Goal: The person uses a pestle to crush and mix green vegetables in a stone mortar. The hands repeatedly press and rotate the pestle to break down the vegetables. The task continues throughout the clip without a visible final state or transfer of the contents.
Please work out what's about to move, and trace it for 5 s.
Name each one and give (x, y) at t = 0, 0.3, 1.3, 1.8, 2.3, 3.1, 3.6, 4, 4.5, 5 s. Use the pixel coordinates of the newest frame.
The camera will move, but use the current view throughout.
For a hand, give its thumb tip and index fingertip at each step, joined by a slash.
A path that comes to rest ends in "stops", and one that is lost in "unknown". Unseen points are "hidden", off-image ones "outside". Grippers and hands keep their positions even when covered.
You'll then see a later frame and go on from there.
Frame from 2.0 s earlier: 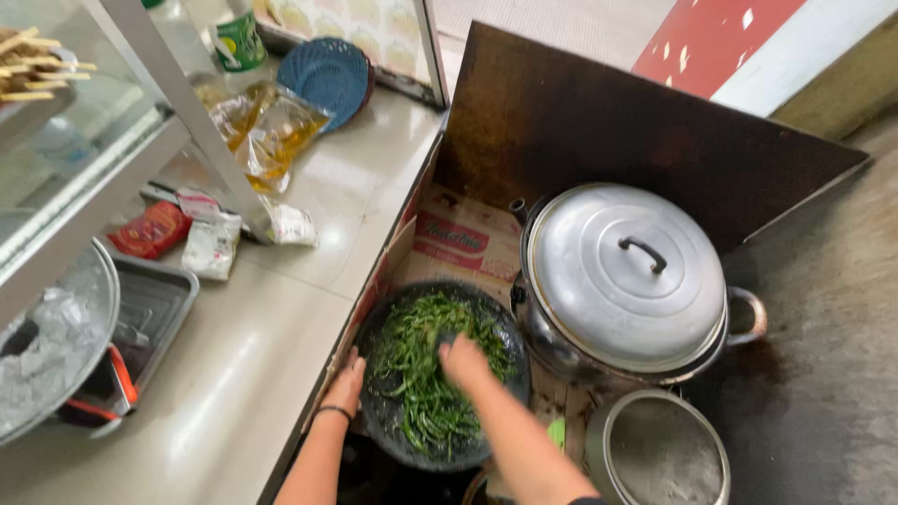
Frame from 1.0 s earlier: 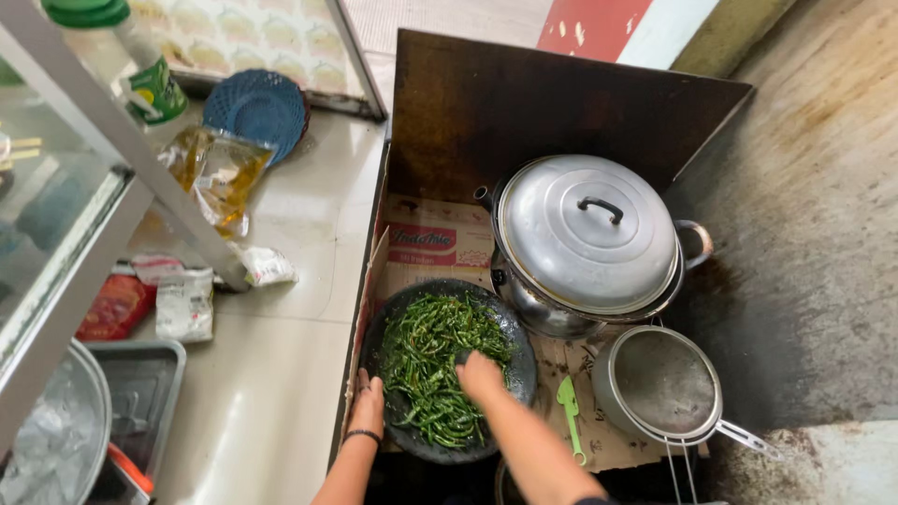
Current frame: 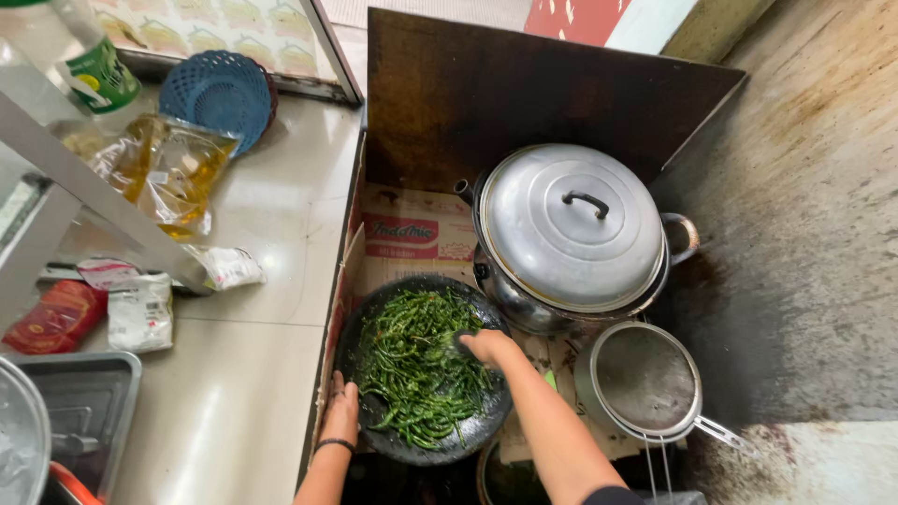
dark stone pestle: (464, 342) (445, 347) (446, 315) (445, 346) (469, 316) (460, 341) (469, 372) (460, 356) (447, 380) (438, 335)
left hand: (348, 405)/(348, 382) (350, 420)/(349, 394) (473, 356)/(490, 340) (523, 381)/(506, 367) (489, 331)/(477, 315) (480, 336)/(487, 347) (489, 389)/(488, 382) (485, 362)/(478, 361) (480, 390)/(468, 394) (468, 338)/(456, 338)
right hand: (463, 334)/(479, 346) (438, 353)/(455, 358) (444, 330)/(454, 319) (454, 330)/(468, 325) (448, 330)/(463, 331) (470, 340)/(462, 352) (459, 370)/(477, 369) (454, 361)/(468, 359) (446, 388)/(460, 386) (442, 342)/(457, 341)

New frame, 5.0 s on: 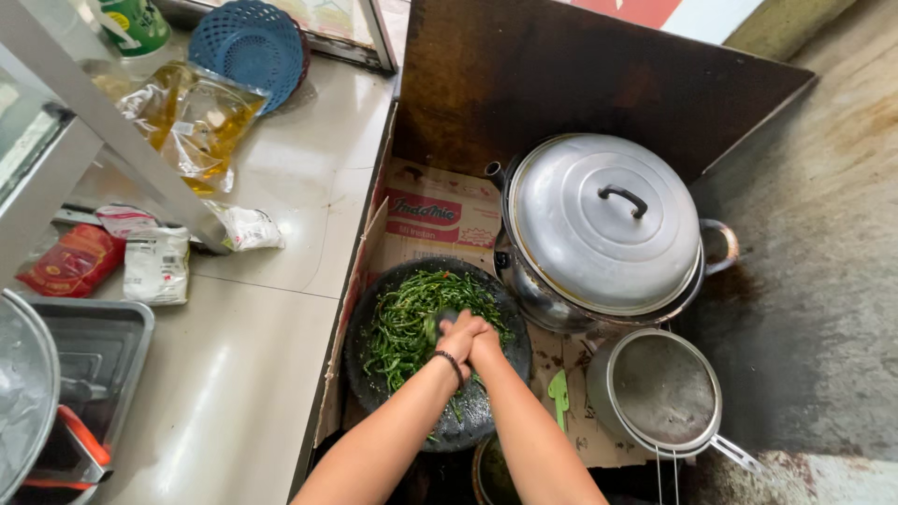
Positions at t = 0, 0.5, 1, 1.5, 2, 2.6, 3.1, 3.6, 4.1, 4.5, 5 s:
dark stone pestle: (448, 321) (442, 312) (452, 338) (474, 272) (464, 323) (476, 304) (465, 330) (466, 345) (470, 330) (480, 346) (460, 335)
left hand: (478, 327)/(465, 325) (467, 315)/(458, 311) (475, 340)/(466, 333) (493, 281)/(486, 269) (484, 312)/(478, 313) (505, 317)/(495, 318) (493, 333)/(492, 339) (386, 397)/(366, 360) (361, 370)/(363, 344) stops
right hand: (451, 328)/(466, 328) (440, 317)/(455, 317) (448, 344)/(465, 342) (468, 280)/(484, 281) (453, 335)/(471, 335) (471, 312)/(488, 313) (457, 338)/(474, 337) (458, 350)/(475, 346) (465, 338)/(481, 336) (474, 352)/(496, 346) (451, 340)/(474, 337)

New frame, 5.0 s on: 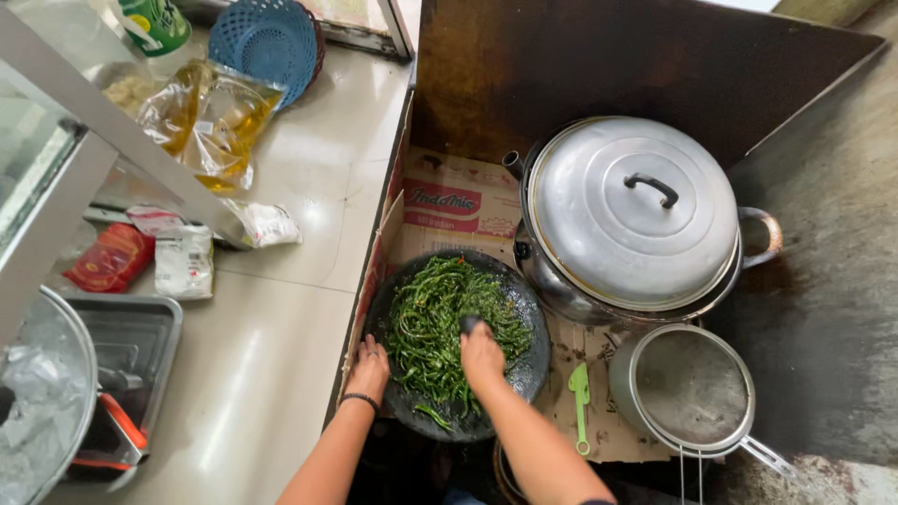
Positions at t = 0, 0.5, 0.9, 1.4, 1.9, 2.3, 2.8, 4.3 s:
dark stone pestle: (470, 327) (454, 293) (459, 282) (469, 268) (457, 304) (464, 283) (454, 280) (448, 278)
right hand: (461, 331)/(484, 329) (446, 304)/(472, 301) (452, 293)/(472, 292) (463, 264)/(481, 274) (451, 311)/(472, 308) (457, 296)/(475, 295) (445, 289)/(465, 288) (446, 281)/(462, 284)

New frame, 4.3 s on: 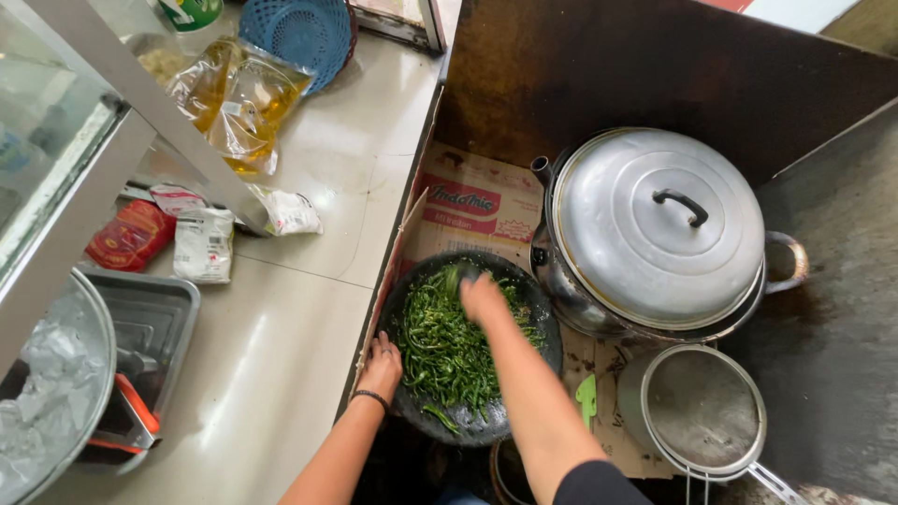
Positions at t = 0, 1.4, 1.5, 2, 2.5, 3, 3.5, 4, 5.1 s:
dark stone pestle: (469, 278) (471, 338) (471, 324) (501, 373) (507, 379) (486, 380) (463, 350) (482, 315) (459, 357)
right hand: (466, 280)/(482, 285) (464, 346)/(480, 345) (464, 328)/(479, 327) (494, 375)/(513, 372) (500, 380)/(523, 374) (478, 379)/(498, 379) (454, 358)/(473, 348) (474, 318)/(490, 319) (453, 353)/(473, 353)

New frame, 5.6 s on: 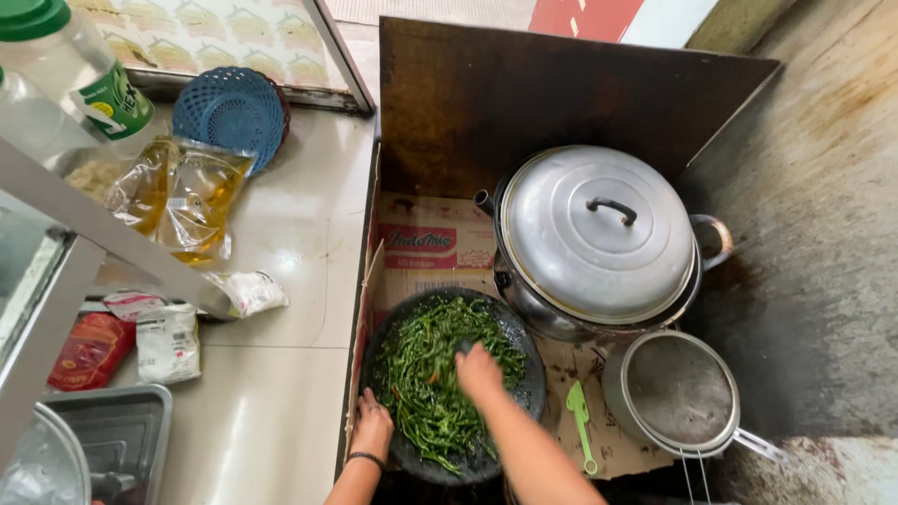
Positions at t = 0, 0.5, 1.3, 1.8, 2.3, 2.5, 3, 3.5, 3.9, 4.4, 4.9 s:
dark stone pestle: (466, 349) (468, 370) (486, 387) (479, 364) (476, 366) (478, 427) (474, 406) (449, 383) (436, 380) (427, 357) (435, 394)
left hand: (378, 412)/(372, 397) (380, 416)/(375, 402) (375, 414)/(372, 397) (375, 413)/(370, 399) (373, 414)/(370, 400) (375, 410)/(371, 398) (376, 413)/(371, 398) (377, 415)/(371, 399) (377, 413)/(373, 397) (383, 413)/(382, 413) (381, 411)/(381, 409)
right hand: (457, 354)/(476, 352) (461, 378)/(475, 374) (481, 399)/(504, 392) (473, 370)/(491, 367) (474, 375)/(491, 378) (468, 428)/(490, 414) (467, 416)/(483, 409) (442, 387)/(460, 385) (426, 391)/(446, 388) (419, 363)/(436, 361) (432, 398)/(449, 407)

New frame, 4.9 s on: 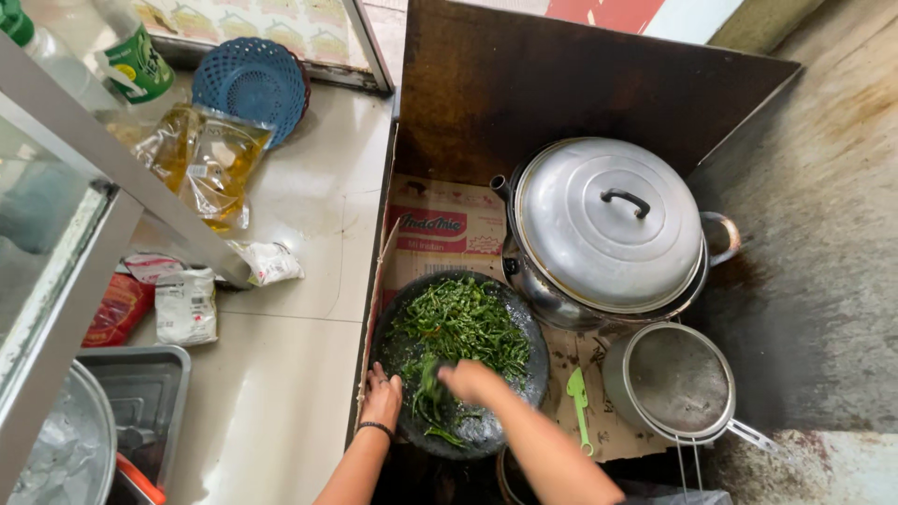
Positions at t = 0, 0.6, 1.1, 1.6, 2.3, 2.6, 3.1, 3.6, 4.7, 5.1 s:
dark stone pestle: (443, 372) (454, 387) (464, 355) (469, 339) (426, 372) (449, 377) (439, 341) (435, 354) (440, 305) (428, 326)
left hand: (390, 384)/(390, 383) (389, 385)/(390, 381) (388, 389)/(387, 367) (388, 381)/(378, 369) (388, 379)/(380, 369) (385, 377)/(376, 364) (389, 384)/(380, 372) (392, 380)/(380, 361) (394, 385)/(385, 370) (392, 384)/(383, 370)
right hand: (441, 375)/(456, 384) (451, 399)/(468, 391) (457, 351)/(473, 350) (464, 343)/(479, 339) (424, 371)/(444, 362) (445, 385)/(456, 383) (438, 343)/(452, 347) (428, 363)/(444, 361) (436, 310)/(449, 314) (425, 332)/(441, 334)

